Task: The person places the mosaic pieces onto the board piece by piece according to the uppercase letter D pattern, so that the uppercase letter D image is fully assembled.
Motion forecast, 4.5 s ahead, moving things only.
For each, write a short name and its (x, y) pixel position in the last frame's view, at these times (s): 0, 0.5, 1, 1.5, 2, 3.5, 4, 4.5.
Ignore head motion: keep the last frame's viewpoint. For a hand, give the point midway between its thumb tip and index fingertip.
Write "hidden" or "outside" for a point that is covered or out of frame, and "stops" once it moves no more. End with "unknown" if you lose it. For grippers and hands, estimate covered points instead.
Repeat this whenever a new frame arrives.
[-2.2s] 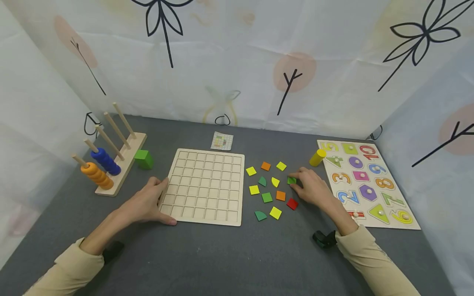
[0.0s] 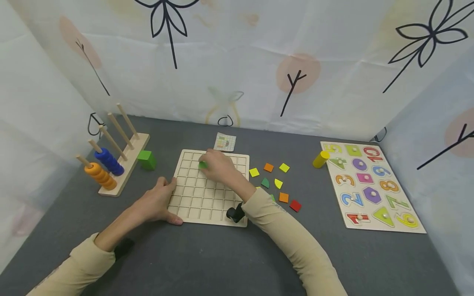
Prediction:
right hand: (199, 166) (190, 165) (191, 167) (193, 170) (196, 173) (258, 209) (264, 209) (266, 202)

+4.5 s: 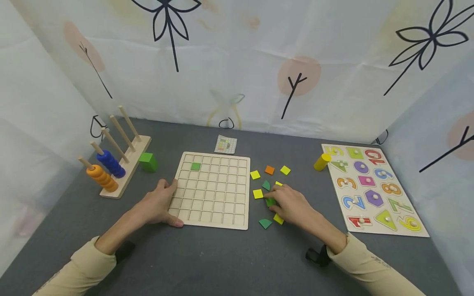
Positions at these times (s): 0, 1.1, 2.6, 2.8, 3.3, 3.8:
green square tile: (270, 201) (269, 202) (232, 186) (225, 182) (208, 171) (205, 168)
right hand: (266, 205) (265, 204) (229, 188) (221, 183) (204, 172) (200, 168)

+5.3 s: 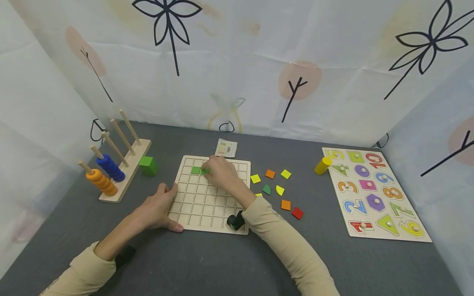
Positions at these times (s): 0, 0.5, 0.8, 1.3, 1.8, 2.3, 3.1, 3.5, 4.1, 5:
yellow square tile: (256, 178) (256, 178) (256, 178) (256, 178) (256, 178) (255, 179) (255, 179) (254, 176) (246, 172) (217, 170)
right hand: (201, 173) (202, 174) (209, 173) (230, 173) (246, 176) (249, 179) (251, 181) (250, 178) (241, 174) (212, 171)

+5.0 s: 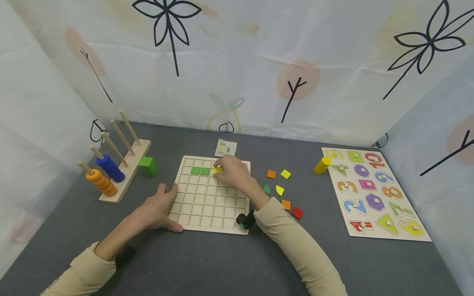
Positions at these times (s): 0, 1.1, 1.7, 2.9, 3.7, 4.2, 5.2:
right hand: (212, 172) (209, 172) (210, 173) (229, 182) (252, 187) (262, 190) (261, 190)

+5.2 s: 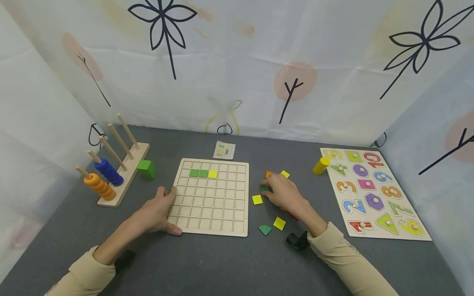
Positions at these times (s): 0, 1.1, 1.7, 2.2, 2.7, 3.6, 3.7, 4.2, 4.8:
dark green quarter-circle tile: (264, 188) (229, 183) (221, 181) stops
right hand: (260, 191) (222, 185) (215, 183) (215, 186) (216, 187) (241, 198) (246, 200) (277, 209) (293, 216)

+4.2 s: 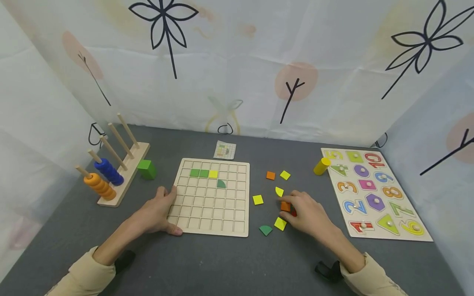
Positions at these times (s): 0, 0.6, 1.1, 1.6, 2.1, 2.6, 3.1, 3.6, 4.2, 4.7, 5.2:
red square tile: (294, 213) (298, 213) (298, 212) (295, 209) (284, 203) (266, 196) (242, 191) (225, 189) (221, 191) stops
right hand: (277, 209) (294, 217) (293, 215) (290, 213) (279, 208) (261, 200) (237, 195) (221, 193) (217, 196) stops

